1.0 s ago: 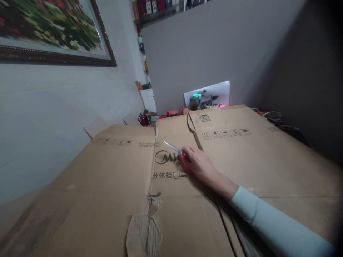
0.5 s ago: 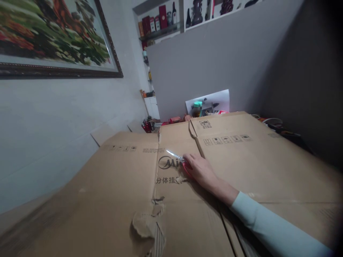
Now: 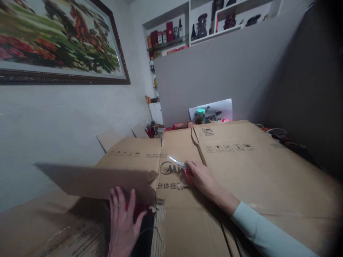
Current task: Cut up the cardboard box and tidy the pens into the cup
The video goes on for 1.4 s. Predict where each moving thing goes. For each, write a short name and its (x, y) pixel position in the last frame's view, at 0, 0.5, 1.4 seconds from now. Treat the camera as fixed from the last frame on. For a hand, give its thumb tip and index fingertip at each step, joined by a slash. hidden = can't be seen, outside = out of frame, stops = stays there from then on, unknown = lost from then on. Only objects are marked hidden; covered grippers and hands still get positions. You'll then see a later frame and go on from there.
red-handled scissors: (184, 167) (182, 167) (180, 173)
large flattened cardboard box: (177, 190) (177, 184) (178, 182)
left hand: (138, 211)/(137, 192) (134, 192)/(148, 167) (134, 180)/(150, 168)
right hand: (189, 169)/(187, 171) (188, 171)/(184, 169) (186, 176)/(183, 170)

